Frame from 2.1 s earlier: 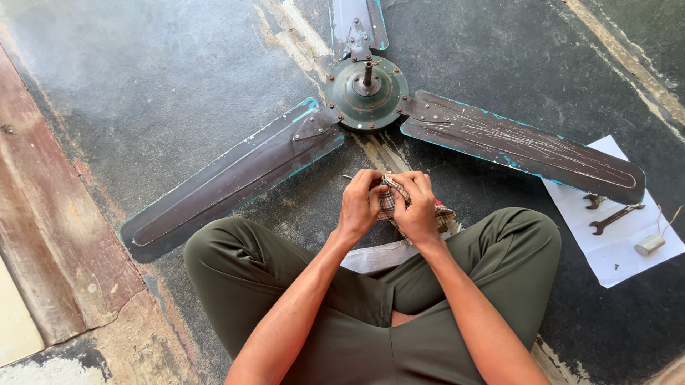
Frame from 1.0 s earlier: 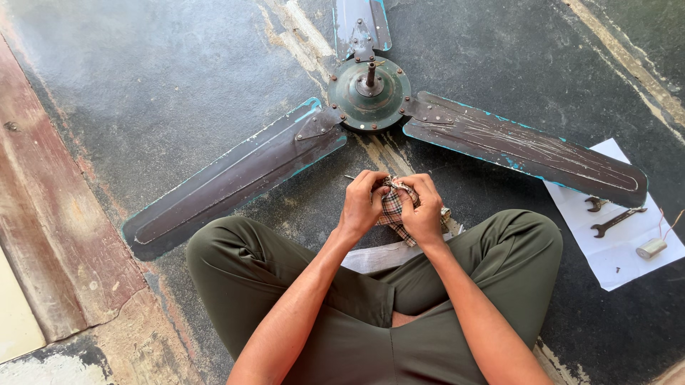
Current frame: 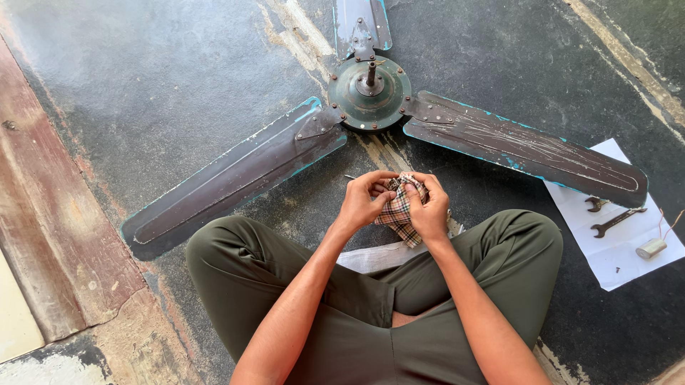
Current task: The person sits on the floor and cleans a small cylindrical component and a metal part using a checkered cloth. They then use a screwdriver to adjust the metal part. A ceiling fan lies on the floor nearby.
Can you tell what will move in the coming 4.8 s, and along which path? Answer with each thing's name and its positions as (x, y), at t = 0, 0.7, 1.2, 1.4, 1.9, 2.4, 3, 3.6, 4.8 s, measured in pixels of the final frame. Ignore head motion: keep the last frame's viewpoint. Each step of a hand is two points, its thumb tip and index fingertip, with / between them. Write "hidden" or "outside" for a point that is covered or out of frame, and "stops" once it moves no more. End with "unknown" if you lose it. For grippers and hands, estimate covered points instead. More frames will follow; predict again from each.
small metal terminal block: (393, 184) (392, 182) (387, 180) (387, 181) (385, 180) (388, 176) (393, 174) (390, 173) (422, 175)
left hand: (395, 194)/(397, 174) (393, 193)/(392, 175) (388, 189)/(384, 174) (388, 189)/(384, 174) (388, 187)/(385, 171) (389, 184)/(387, 166) (395, 184)/(391, 165) (392, 183)/(388, 164) (420, 184)/(425, 164)
right hand: (408, 184)/(407, 175) (406, 189)/(403, 177) (405, 190)/(401, 180) (407, 189)/(403, 177) (407, 190)/(403, 180) (400, 195)/(398, 183) (402, 187)/(401, 174) (386, 201)/(390, 191) (423, 192)/(433, 171)

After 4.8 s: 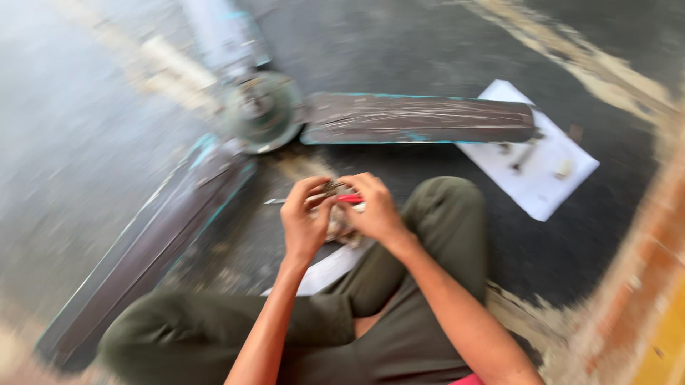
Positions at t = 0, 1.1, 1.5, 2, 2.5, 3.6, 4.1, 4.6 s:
small metal terminal block: (331, 188) (423, 159) (404, 159) (397, 163) (392, 161) (277, 231) (278, 231) (281, 227)
blue-handled screwdriver: hidden (503, 116) (503, 116) (503, 116) (481, 126) (297, 283) (278, 280) (260, 299)
three-blade ceiling fan: (261, 112) (242, 115) (245, 111) (250, 127) stops
left hand: (333, 197)/(328, 177) (427, 168)/(416, 142) (407, 169)/(402, 151) (402, 172)/(393, 148) (398, 171)/(393, 153) (280, 242)/(275, 218) (281, 242)/(275, 219) (288, 236)/(277, 215)
right hand: (342, 202)/(343, 178) (514, 114)/(509, 115) (512, 88)/(509, 94) (490, 125)/(485, 115) (479, 141)/(464, 132) (368, 258)/(393, 234) (354, 255)/(371, 234) (342, 266)/(355, 252)

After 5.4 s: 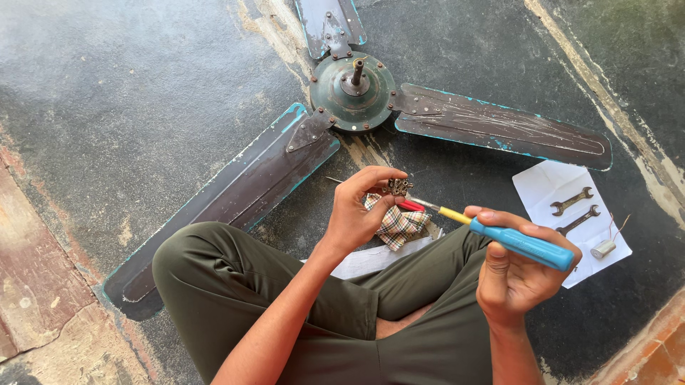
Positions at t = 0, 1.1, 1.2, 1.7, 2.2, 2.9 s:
blue-handled screwdriver: (487, 229) (485, 223) (485, 223) (477, 220) (471, 210) (461, 207)
right hand: (494, 241)/(529, 233) (487, 230)/(529, 230) (485, 230)/(527, 229) (472, 226)/(514, 216) (464, 213)/(514, 198) (457, 214)/(495, 191)

